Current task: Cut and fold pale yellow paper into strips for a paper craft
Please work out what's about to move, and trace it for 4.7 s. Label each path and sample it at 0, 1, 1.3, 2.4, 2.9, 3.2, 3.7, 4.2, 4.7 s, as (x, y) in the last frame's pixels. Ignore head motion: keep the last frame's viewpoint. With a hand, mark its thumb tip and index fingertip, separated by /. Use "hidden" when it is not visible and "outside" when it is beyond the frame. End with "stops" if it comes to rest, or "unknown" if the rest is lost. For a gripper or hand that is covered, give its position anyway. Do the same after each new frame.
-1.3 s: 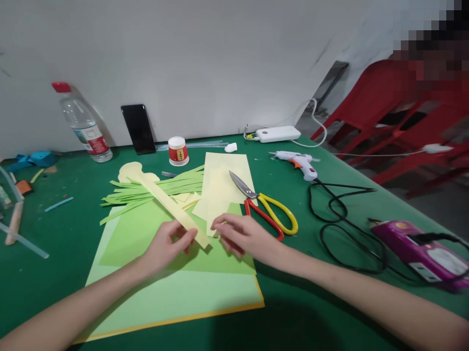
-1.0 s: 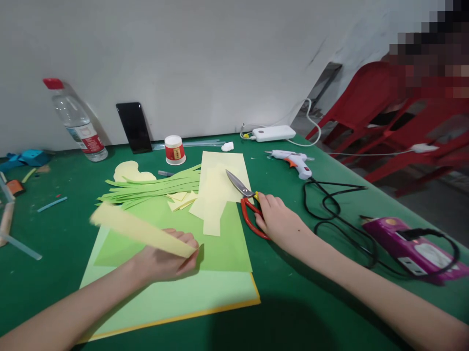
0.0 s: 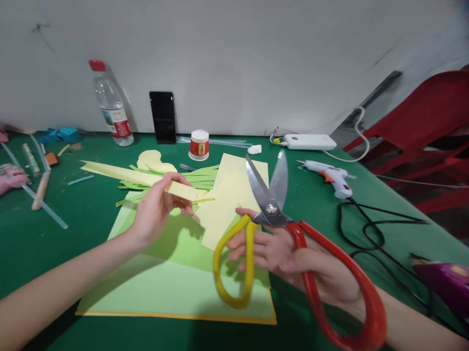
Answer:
scissors with red and yellow handles: (272, 212) (230, 243) (235, 242) (242, 242) stops
long pale yellow paper strip: (143, 178) (173, 189) (179, 190) (187, 188) (190, 196) (194, 197) (198, 196) (189, 187) (182, 185)
left hand: (173, 176)/(186, 187) (187, 183)/(198, 198) (205, 201)/(209, 201) (209, 211)/(213, 213) (216, 226)/(222, 225) (217, 231)/(222, 232) (214, 226)/(219, 228) (199, 197)/(204, 202) (202, 210)/(207, 212)
right hand: (274, 262)/(234, 213) (248, 264)/(212, 269) (250, 272)/(216, 270) (256, 277)/(239, 302) (257, 285)/(216, 267) (260, 275)/(223, 276) (250, 269)/(230, 281) (249, 274)/(220, 267) (251, 276)/(218, 272)

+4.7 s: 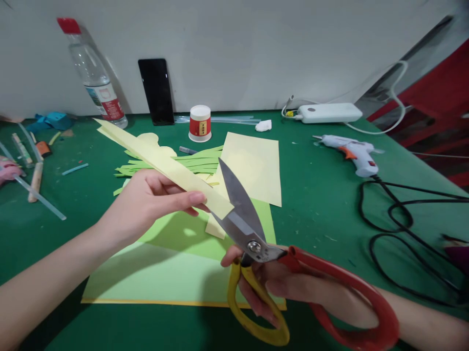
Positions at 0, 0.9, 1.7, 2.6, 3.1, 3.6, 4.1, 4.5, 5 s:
scissors with red and yellow handles: (254, 248) (255, 257) (250, 261) (255, 264) (251, 258) (271, 199) (277, 179) stops
long pale yellow paper strip: (167, 168) (136, 156) (153, 172) (158, 178) (171, 173) (92, 117) (158, 167) (172, 180) (181, 177)
left hand: (201, 198)/(207, 200) (195, 191)/(206, 190) (214, 221)/(220, 214) (215, 233)/(225, 233) (210, 219)/(219, 211) (123, 113)/(141, 124) (187, 172)/(186, 187) (202, 196)/(207, 192) (214, 204)/(217, 193)
right hand: (262, 276)/(221, 265) (272, 288)/(225, 279) (269, 296)/(225, 282) (268, 286)/(235, 293) (260, 287)/(228, 278) unknown

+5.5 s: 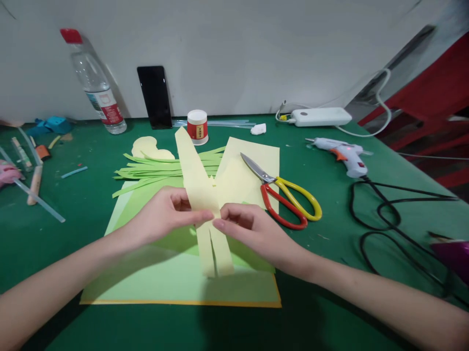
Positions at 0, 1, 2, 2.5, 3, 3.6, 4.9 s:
long pale yellow paper strip: (203, 195) (216, 221) (216, 226) (216, 228) (217, 221) (217, 227) (215, 241)
left hand: (215, 216)/(215, 213) (217, 227)/(218, 242) (221, 234)/(215, 251) (219, 240)/(210, 262) (215, 233)/(204, 257) (218, 236)/(196, 270) (213, 241)/(189, 272)
right hand: (210, 227)/(227, 237) (223, 225)/(251, 240) (225, 227)/(260, 243) (223, 232)/(254, 248) (226, 227)/(265, 243) (226, 232)/(264, 249) (228, 231)/(264, 250)

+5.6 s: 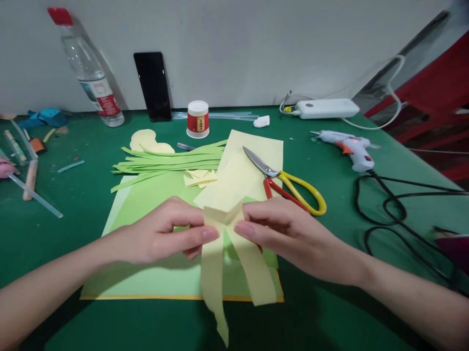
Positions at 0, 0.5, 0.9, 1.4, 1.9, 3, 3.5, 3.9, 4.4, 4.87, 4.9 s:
long pale yellow paper strip: (214, 253) (216, 259) (206, 270) (205, 253) (193, 220) (206, 229) (221, 215) (226, 193) (232, 182) (228, 194) (228, 193)
narrow pale yellow paper strip: hidden hidden (257, 245) (239, 230) (238, 181) (207, 166) stops
left hand: (218, 231)/(194, 263) (218, 230)/(196, 263) (215, 228)/(196, 257) (223, 219)/(217, 233) (202, 181)/(211, 183) (208, 212)/(246, 217) (215, 218)/(250, 220) (200, 211)/(240, 206) (218, 203)/(216, 188) (211, 202)/(211, 199) (210, 201)/(209, 197)
right hand: (231, 224)/(272, 240) (227, 224)/(265, 241) (236, 221)/(274, 243) (232, 202)/(245, 232) (260, 143)/(261, 144) (223, 210)/(222, 217) (239, 187)/(238, 180) (238, 203)/(230, 172) (250, 181)/(247, 177) (239, 193)/(241, 194) (240, 193)/(242, 194)

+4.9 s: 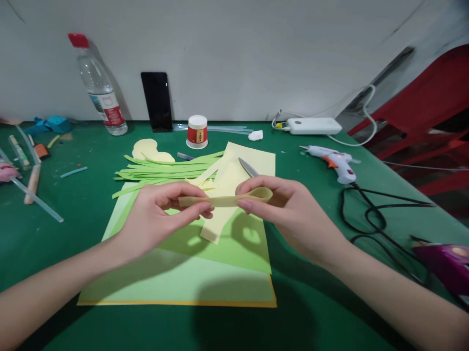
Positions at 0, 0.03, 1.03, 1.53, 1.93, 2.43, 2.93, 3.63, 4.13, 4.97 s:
scissors with red and yellow handles: (256, 175) (256, 175) (256, 175) (256, 175) (256, 175) (256, 175) (256, 175) (256, 175) (268, 182) (299, 188)
long pale yellow paper strip: (226, 201) (226, 201) (233, 201) (230, 179) (225, 219) (203, 255) (207, 259) (220, 228) (213, 223) (202, 212)
left hand: (211, 208)/(211, 205) (210, 207)/(209, 204) (197, 203)/(212, 201) (189, 184)/(199, 188) (215, 216)/(230, 236) (231, 239)/(233, 269) (235, 243)/(235, 270) (228, 226)/(226, 245) (223, 222)/(221, 235) (212, 209)/(214, 224)
right hand: (235, 201)/(237, 202) (236, 200)/(238, 202) (243, 204)/(254, 206) (272, 177)/(271, 177) (251, 211)/(254, 210) (239, 217)/(245, 240) (242, 202)/(272, 237) (245, 189)/(285, 214) (283, 207)/(275, 196) (285, 201)/(257, 199)

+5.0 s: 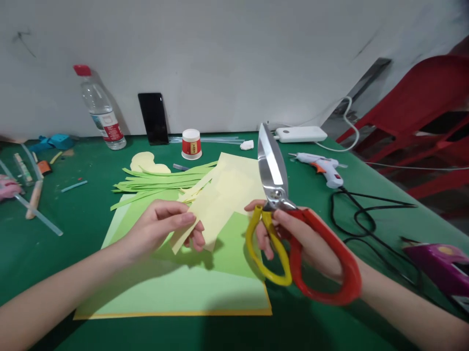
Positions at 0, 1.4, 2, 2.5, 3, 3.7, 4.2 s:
scissors with red and yellow handles: (278, 196) hidden hidden (258, 257) (282, 216) (286, 191) (281, 192)
long pale yellow paper strip: (191, 220) (182, 199) (200, 216) (204, 218) (195, 206) (193, 199) (169, 194)
left hand: (200, 217)/(202, 232) (188, 199)/(188, 212) (201, 222)/(201, 242) (202, 225)/(203, 247) (196, 212)/(197, 226) (197, 202)/(194, 216) (178, 191)/(178, 198)

